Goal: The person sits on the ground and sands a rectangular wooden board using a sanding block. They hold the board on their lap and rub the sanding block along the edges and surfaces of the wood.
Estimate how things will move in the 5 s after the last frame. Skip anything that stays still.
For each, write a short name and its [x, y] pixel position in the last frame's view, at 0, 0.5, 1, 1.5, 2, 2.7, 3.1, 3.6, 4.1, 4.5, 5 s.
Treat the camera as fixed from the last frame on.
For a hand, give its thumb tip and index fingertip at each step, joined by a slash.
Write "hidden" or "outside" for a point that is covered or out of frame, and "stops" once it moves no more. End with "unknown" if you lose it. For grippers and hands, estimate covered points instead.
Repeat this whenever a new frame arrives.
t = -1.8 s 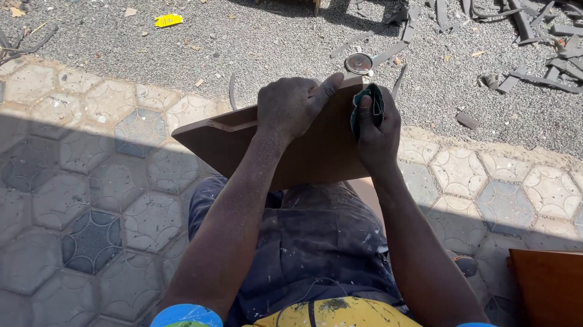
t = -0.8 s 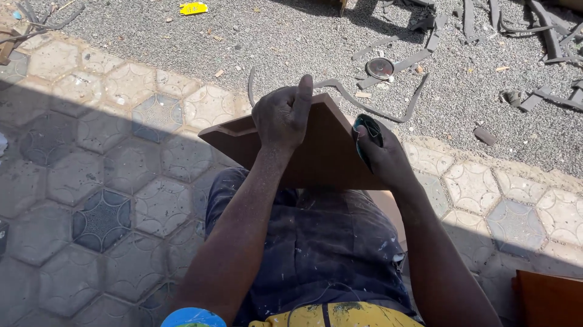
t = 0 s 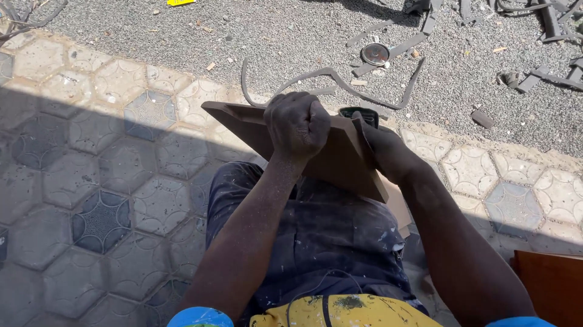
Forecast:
brown rectangular wooden board: [301, 148] [302, 142] [282, 141] [281, 149] [279, 153] [280, 151] [277, 153] [276, 153] [280, 146] [290, 143] [292, 148]
folded green and grey sandpaper block: [361, 123] [369, 122] [349, 141] [357, 143] [354, 143] [361, 150] [356, 160] [356, 157] [344, 121] [342, 83] [389, 171]
left hand: [314, 98]/[315, 123] [326, 97]/[321, 116] [282, 90]/[283, 111] [251, 104]/[257, 123] [270, 110]/[273, 127] [282, 105]/[282, 126] [267, 109]/[270, 128] [271, 106]/[274, 124] [295, 94]/[293, 114] [311, 77]/[310, 97] [284, 82]/[287, 101]
right hand: [357, 121]/[349, 139] [365, 116]/[351, 134] [334, 138]/[344, 119] [344, 150]/[354, 156] [340, 147]/[350, 155] [348, 151]/[355, 162] [343, 163]/[350, 170] [343, 160]/[348, 167] [332, 121]/[338, 125] [331, 75]/[346, 88] [385, 164]/[380, 177]

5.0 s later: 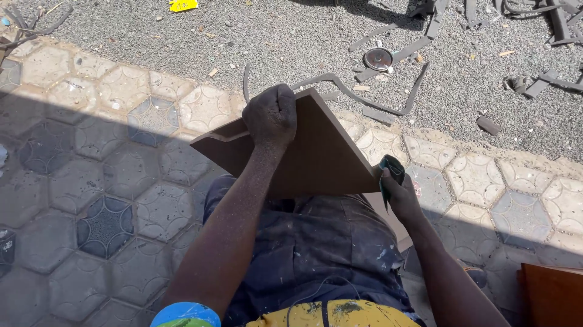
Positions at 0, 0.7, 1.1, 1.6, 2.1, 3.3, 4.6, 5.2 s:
folded green and grey sandpaper block: [390, 176] [366, 174] [356, 166] [319, 97] [333, 127] [357, 143] [397, 162] [382, 171]
left hand: [283, 89]/[287, 107] [265, 97]/[269, 114] [274, 96]/[278, 116] [280, 95]/[280, 115] [276, 95]/[278, 114] [292, 75]/[291, 96] [297, 80]/[291, 95] [287, 78]/[284, 94]
right hand: [386, 170]/[382, 182] [358, 167]/[353, 173] [354, 166]/[348, 172] [302, 85]/[309, 103] [316, 114]/[326, 128] [347, 138]/[361, 143] [395, 150]/[387, 151] [371, 178]/[373, 167]

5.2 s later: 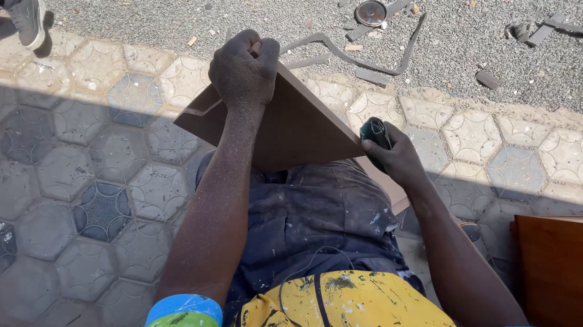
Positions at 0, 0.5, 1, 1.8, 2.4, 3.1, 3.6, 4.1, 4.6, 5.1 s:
brown rectangular wooden board: [269, 121] [261, 120] [263, 126] [265, 124] [262, 120] [259, 117] [268, 109] [275, 111] [280, 111] [285, 114]
folded green and grey sandpaper block: [374, 139] [360, 146] [341, 131] [365, 161] [364, 167] [341, 133] [362, 149] [334, 109] [326, 55] [362, 128]
left hand: [263, 41]/[262, 61] [261, 44]/[256, 69] [271, 45]/[264, 69] [265, 44]/[262, 68] [256, 42]/[254, 64] [264, 39]/[260, 63] [274, 27]/[271, 50] [307, 17]/[299, 49] [315, 6]/outside [315, 21]/[312, 39]
right hand: [363, 147]/[366, 135] [352, 151]/[348, 145] [330, 134]/[328, 128] [358, 165]/[357, 153] [354, 164]/[353, 161] [331, 136]/[332, 125] [358, 153]/[359, 134] [338, 105]/[339, 94] [323, 60]/[327, 45] [363, 126]/[350, 125]

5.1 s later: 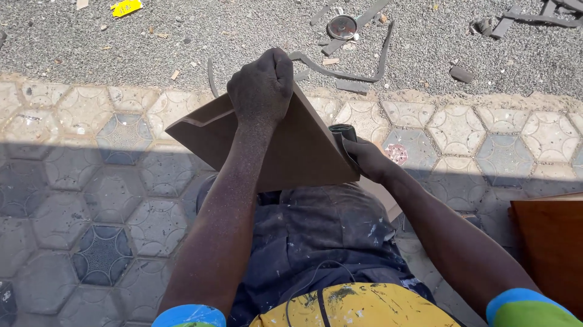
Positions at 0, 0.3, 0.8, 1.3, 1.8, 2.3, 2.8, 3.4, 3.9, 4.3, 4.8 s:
brown rectangular wooden board: [267, 141] [263, 140] [260, 146] [253, 145] [254, 146] [243, 147] [258, 140] [263, 142] [254, 152] [265, 150] [261, 156]
folded green and grey sandpaper block: [343, 143] [341, 148] [360, 173] [351, 165] [329, 128] [297, 128] [351, 108] [344, 76] [291, 117] [306, 108] [282, 130]
left hand: [282, 54]/[282, 69] [265, 57]/[268, 75] [253, 65]/[259, 82] [256, 68]/[270, 75] [258, 62]/[260, 28] [297, 77]/[293, 92] [262, 104]/[251, 113] [286, 111]/[269, 113] [263, 114]/[257, 103] [181, 133]/[190, 140] [218, 150]/[203, 142]
right hand: [343, 142]/[332, 141] [339, 147]/[330, 138] [351, 173]/[352, 166] [339, 161]/[344, 166] [319, 127]/[320, 125] [293, 113]/[299, 118] [345, 95]/[349, 95] [332, 83]/[355, 62] [283, 123]/[294, 105] [296, 111]/[309, 95] [271, 120]/[292, 97]

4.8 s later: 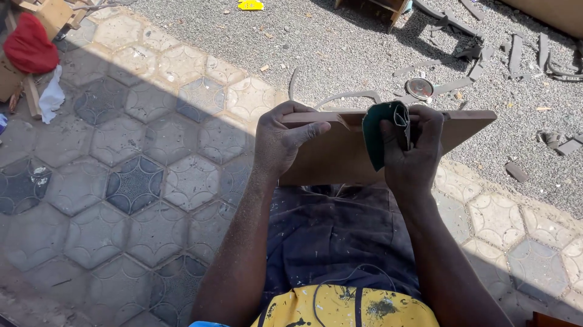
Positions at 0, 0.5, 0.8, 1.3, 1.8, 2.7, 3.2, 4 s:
brown rectangular wooden board: [360, 145] [365, 144] [371, 145] [390, 131] [385, 121] [367, 142] [355, 137] [352, 145]
folded green and grey sandpaper block: [387, 132] [370, 135] [372, 154] [385, 152] [359, 156] [383, 197] [389, 175] [371, 205]
left hand: [331, 125]/[316, 116] [331, 140]/[318, 130] [331, 153]/[330, 142] [349, 156]/[345, 149] [336, 166]/[338, 155] [353, 200]/[348, 179] [352, 199]/[346, 179] [360, 201]/[350, 164]
right hand: [382, 120]/[410, 109] [356, 142]/[380, 117] [357, 160]/[368, 133] [369, 161]/[380, 132] [357, 165]/[362, 134] [390, 171]/[387, 177] [385, 167]/[409, 164] [360, 184]/[367, 181]

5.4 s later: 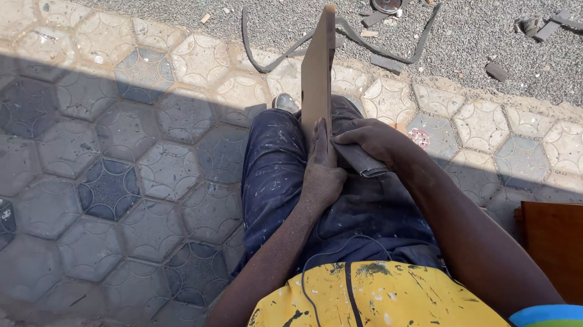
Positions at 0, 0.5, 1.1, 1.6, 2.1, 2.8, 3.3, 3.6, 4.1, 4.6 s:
brown rectangular wooden board: [318, 91] [319, 90] [321, 92] [324, 88] [320, 80] [316, 95] [319, 102] [321, 101] [327, 99] [321, 103]
folded green and grey sandpaper block: [360, 154] [375, 141] [342, 141] [343, 140] [398, 131] [371, 141] [316, 84] [323, 107] [339, 105] [338, 129]
left hand: [340, 174]/[321, 117] [338, 169]/[316, 114] [339, 170]/[320, 116] [340, 169]/[323, 116] [344, 145]/[319, 115] [350, 139]/[311, 106] [339, 169]/[319, 120] [344, 177]/[327, 128] [349, 174]/[329, 125] [346, 173]/[321, 128]
right hand: [333, 140]/[346, 124] [359, 136]/[369, 116] [351, 149]/[336, 133] [353, 143]/[337, 134] [390, 117]/[396, 121] [370, 127]/[365, 126] [320, 101]/[309, 76] [331, 120]/[321, 102] [339, 129]/[333, 94] [327, 121]/[329, 104]

